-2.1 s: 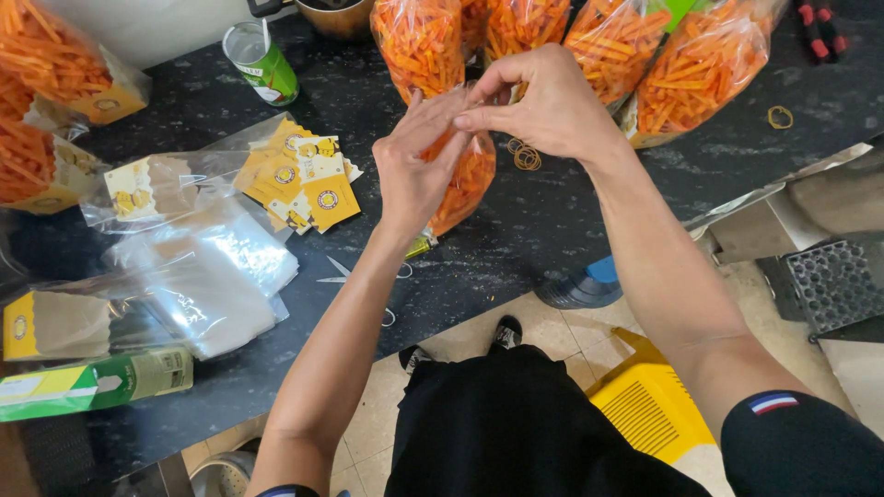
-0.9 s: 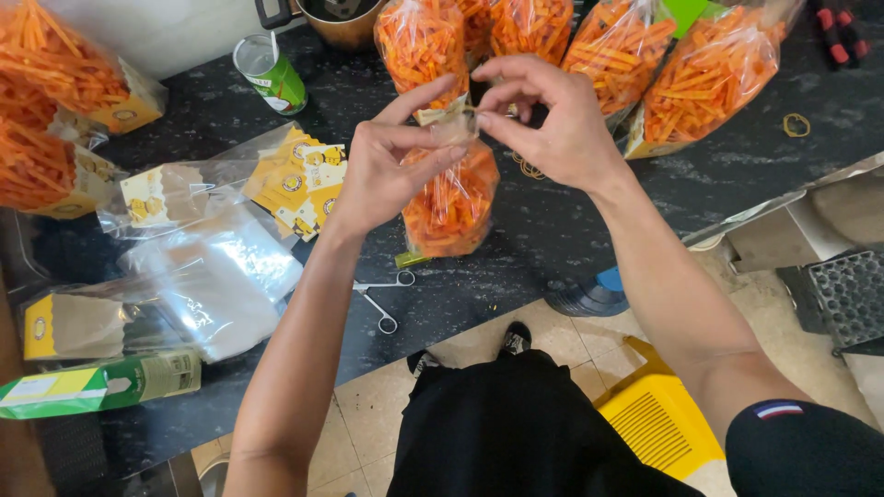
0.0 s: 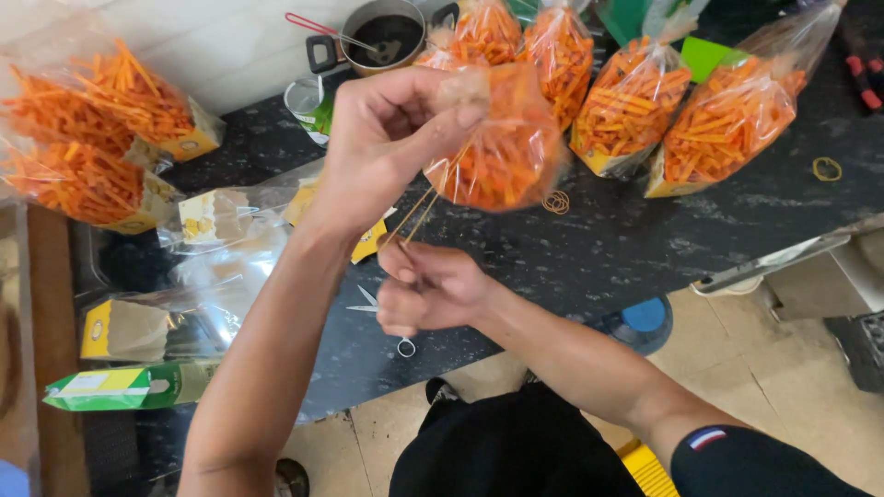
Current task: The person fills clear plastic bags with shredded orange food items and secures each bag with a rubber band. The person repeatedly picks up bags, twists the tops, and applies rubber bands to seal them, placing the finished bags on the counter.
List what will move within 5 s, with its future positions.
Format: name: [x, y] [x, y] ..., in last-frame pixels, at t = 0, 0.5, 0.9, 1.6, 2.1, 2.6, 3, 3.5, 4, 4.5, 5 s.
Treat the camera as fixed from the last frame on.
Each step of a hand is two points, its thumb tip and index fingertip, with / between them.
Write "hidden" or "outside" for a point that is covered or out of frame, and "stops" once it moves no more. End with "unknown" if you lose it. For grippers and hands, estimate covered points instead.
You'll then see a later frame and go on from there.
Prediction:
clear bag of orange sticks: [497, 138] [441, 297] [240, 172] [176, 222] [339, 254] [345, 214] [306, 247] [318, 239] [311, 245] [294, 253] [289, 258]
thin tan rubber band: [423, 207] [402, 141] [352, 190] hidden hidden hidden hidden hidden hidden hidden hidden
left hand: [466, 117]/[466, 107] [358, 173]/[359, 176] [328, 114]/[323, 127] [304, 148]/[313, 159] [378, 142]/[379, 156] [387, 134]/[387, 150] [403, 150]/[395, 144] [388, 164]/[380, 181] [401, 153]/[407, 159] [398, 150]/[402, 154] [401, 179]/[412, 174]
right hand: [415, 239]/[420, 277] [445, 92]/[449, 126] [377, 244]/[371, 279] [352, 199]/[321, 192] [387, 210]/[404, 199] [444, 165]/[423, 140] [410, 176]/[403, 129] [410, 177]/[417, 130] [408, 181]/[421, 178] [429, 163]/[421, 174] [408, 188]/[403, 155]

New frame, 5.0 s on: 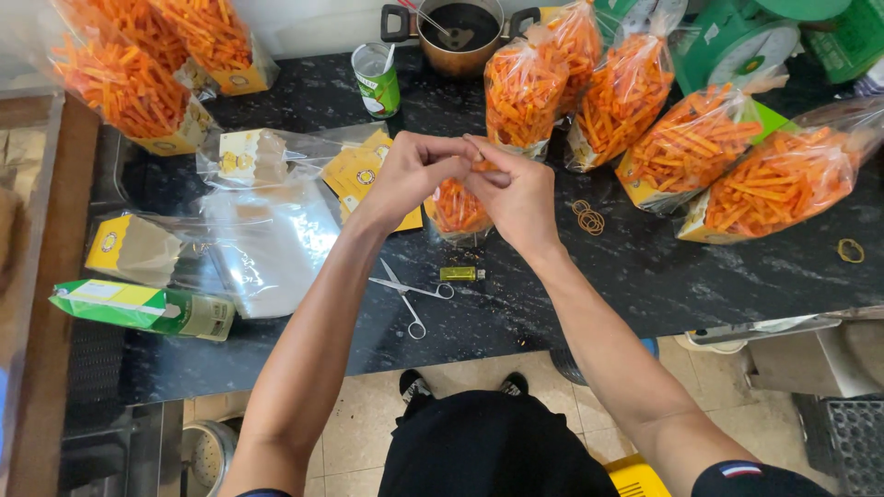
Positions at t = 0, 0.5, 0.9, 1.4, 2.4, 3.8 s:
clear bag of orange sticks: [461, 204] [579, 177] [813, 253] [881, 229] [629, 253] [629, 253]
left hand: [463, 161]/[472, 159] [482, 137]/[493, 152] [679, 195]/[687, 199] [732, 224]/[740, 223] [330, 114]/[323, 90] unknown
right hand: [465, 172]/[468, 137] [555, 144]/[550, 130] [849, 192]/[830, 190] outside [359, 161]/[348, 143] [449, 146]/[436, 134]

